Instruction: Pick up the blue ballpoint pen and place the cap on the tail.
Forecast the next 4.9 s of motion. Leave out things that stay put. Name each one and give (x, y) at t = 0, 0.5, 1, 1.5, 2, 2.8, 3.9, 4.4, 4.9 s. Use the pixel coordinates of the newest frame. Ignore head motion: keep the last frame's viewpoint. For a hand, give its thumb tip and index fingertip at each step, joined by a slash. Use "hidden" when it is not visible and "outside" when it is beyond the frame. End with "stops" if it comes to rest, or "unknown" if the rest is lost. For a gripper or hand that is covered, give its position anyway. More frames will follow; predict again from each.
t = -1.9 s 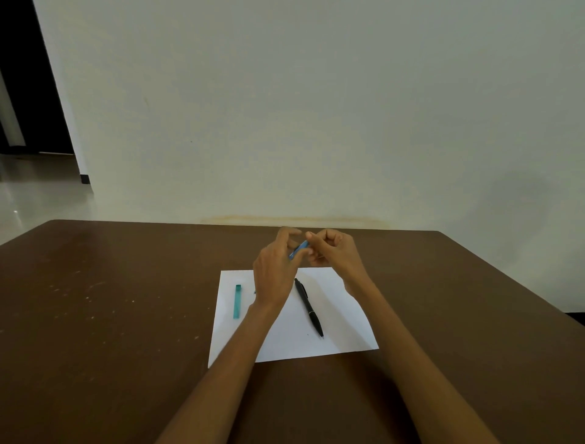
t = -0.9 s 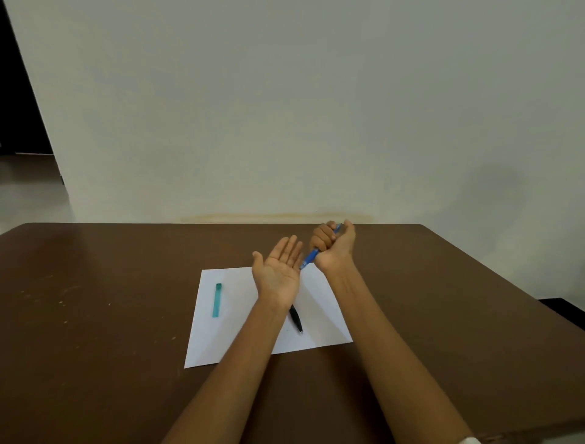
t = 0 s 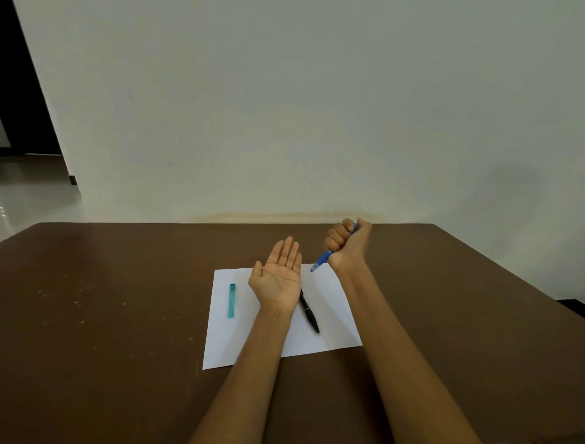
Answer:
blue pen: (335, 247) (346, 262) (345, 261) (337, 265) (338, 263) (338, 261) (339, 261) (338, 262) (334, 259)
left hand: (263, 260)/(286, 247) (265, 260)/(285, 247) (256, 255)/(281, 241) (252, 253)/(269, 240) stops
right hand: (352, 221)/(349, 233) (361, 240)/(361, 250) (361, 237)/(358, 250) (347, 237)/(350, 248) (348, 235)/(351, 247) (349, 231)/(349, 245) (349, 233)/(353, 246) (348, 233)/(352, 246) (344, 232)/(343, 242)

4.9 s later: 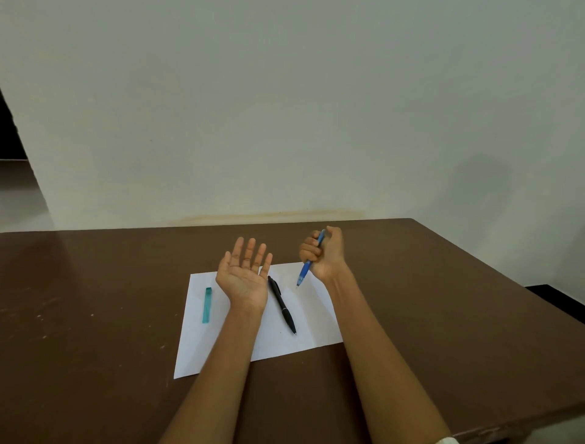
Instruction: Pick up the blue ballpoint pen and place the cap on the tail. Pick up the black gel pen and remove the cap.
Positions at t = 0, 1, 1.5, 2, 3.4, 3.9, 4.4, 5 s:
blue pen: (311, 257) (315, 272) (317, 295) (314, 299) stops
black pen: (282, 305) (282, 305) (282, 305) (282, 305) (263, 294) (255, 290) (258, 295) (248, 289)
left hand: (232, 253)/(245, 237) (270, 242)/(278, 234) (300, 251)/(300, 252) (296, 252)/(296, 250) (270, 268)/(272, 269) (259, 266)/(262, 267) (263, 270)/(266, 271) (249, 265)/(248, 264)
right hand: (321, 229)/(319, 240) (306, 243)/(301, 249) (311, 267)/(312, 277) (308, 260)/(311, 270) (264, 251)/(260, 260) (248, 248)/(252, 254) (251, 243)/(258, 249) (263, 260)/(274, 264)

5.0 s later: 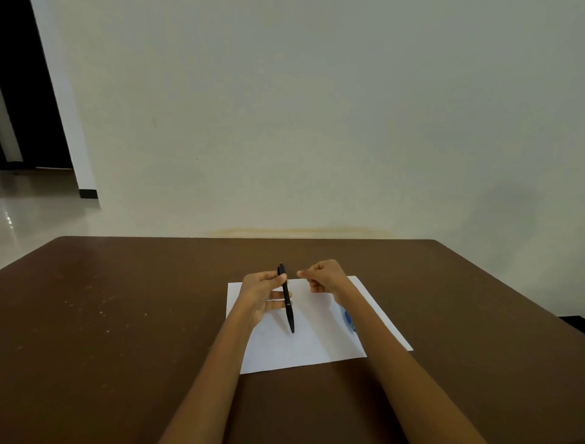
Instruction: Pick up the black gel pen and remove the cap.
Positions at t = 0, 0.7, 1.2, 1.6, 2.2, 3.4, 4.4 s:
black pen: (287, 298) (297, 302) (297, 304) (295, 301) (279, 290) (292, 300) (288, 300)
left hand: (286, 277)/(285, 276) (298, 281)/(299, 280) (297, 282)/(299, 282) (295, 280)/(296, 279) (275, 270)/(274, 270) (296, 277)/(297, 277) (290, 279)/(291, 278)
right hand: (298, 273)/(309, 277) (396, 288)/(396, 286) (412, 299)/(406, 302) (354, 278)/(351, 272) (301, 276)/(289, 282) (295, 261)/(290, 267) (315, 281)/(317, 287)

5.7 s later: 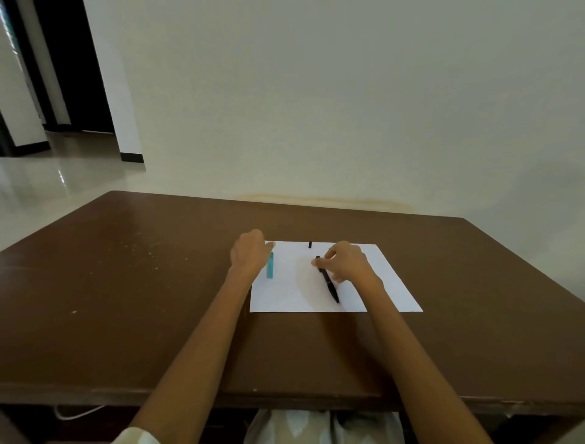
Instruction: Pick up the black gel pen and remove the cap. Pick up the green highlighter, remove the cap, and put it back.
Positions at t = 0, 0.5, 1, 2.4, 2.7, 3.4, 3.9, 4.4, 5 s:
slim teal plastic case: (270, 265) (263, 263) (279, 252) (277, 234) (285, 228) (299, 228) (307, 227) (300, 224) (294, 225)
small dark teal cap: hidden hidden (275, 241) (256, 237) (255, 240) (257, 231) (284, 237) (266, 218) (277, 221)
left hand: (271, 240)/(260, 246) (273, 244)/(266, 251) (275, 234)/(272, 235) (259, 237)/(262, 231) (257, 239)/(262, 233) (253, 232)/(261, 232) (279, 236)/(287, 240) (263, 218)/(267, 218) (272, 219)/(276, 220)
right hand: (315, 259)/(327, 264) (284, 240)/(283, 243) (275, 244)/(275, 246) (272, 232)/(270, 239) (281, 224)/(276, 226) (297, 224)/(293, 227) (305, 222)/(299, 225) (297, 221)/(296, 219) (294, 222)/(293, 222)

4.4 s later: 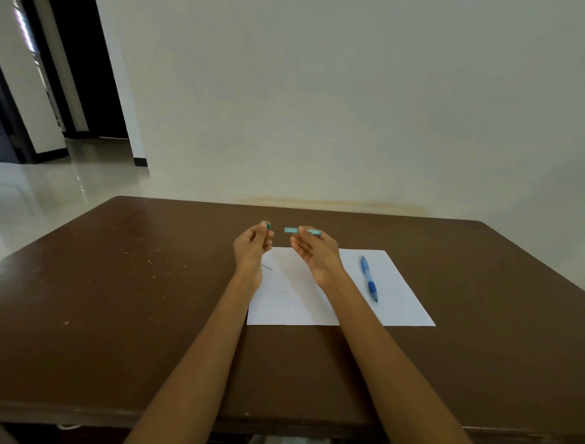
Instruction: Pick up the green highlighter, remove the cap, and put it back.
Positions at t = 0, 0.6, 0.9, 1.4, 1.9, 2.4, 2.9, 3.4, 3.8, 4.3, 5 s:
slim teal plastic case: (303, 232) (297, 233) (297, 234) (290, 246) (276, 285) (277, 291) stops
small dark teal cap: (268, 225) (279, 228) (280, 229) (283, 234) (276, 269) (275, 277) stops
left hand: (264, 225)/(269, 225) (274, 227)/(278, 227) (276, 225)/(280, 228) (278, 228)/(280, 228) (260, 253)/(260, 247) (260, 259)/(257, 260) (268, 258)/(273, 253) (270, 273)/(268, 262) (272, 272)/(268, 263) (272, 272)/(267, 260) (299, 238)/(302, 234)
right hand: (300, 228)/(298, 226) (296, 230)/(296, 230) (293, 232)/(295, 230) (285, 238)/(284, 241) (274, 279)/(278, 280) (278, 283)/(282, 283) (295, 264)/(284, 260) (295, 263)/(285, 261) (287, 263)/(281, 260) (268, 263)/(274, 267) (301, 235)/(301, 241)

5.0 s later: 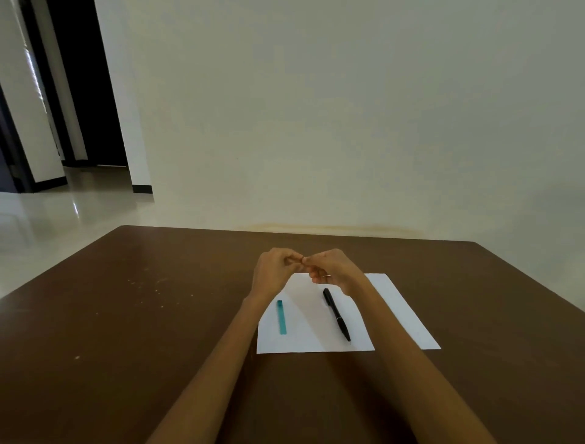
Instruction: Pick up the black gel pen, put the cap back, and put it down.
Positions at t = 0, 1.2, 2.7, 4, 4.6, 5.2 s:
black pen: (337, 315) (316, 275) (317, 273) (317, 276) (304, 276) (306, 265)
left hand: (302, 263)/(304, 259) (289, 232)/(292, 230) (301, 240)/(305, 241) (307, 250)/(311, 243) (297, 249)/(300, 252) (298, 239)/(301, 237)
right hand: (304, 260)/(304, 266) (303, 261)/(301, 252) (307, 259)/(305, 252) (308, 256)/(306, 245) (352, 271)/(348, 280) (333, 255)/(332, 259)

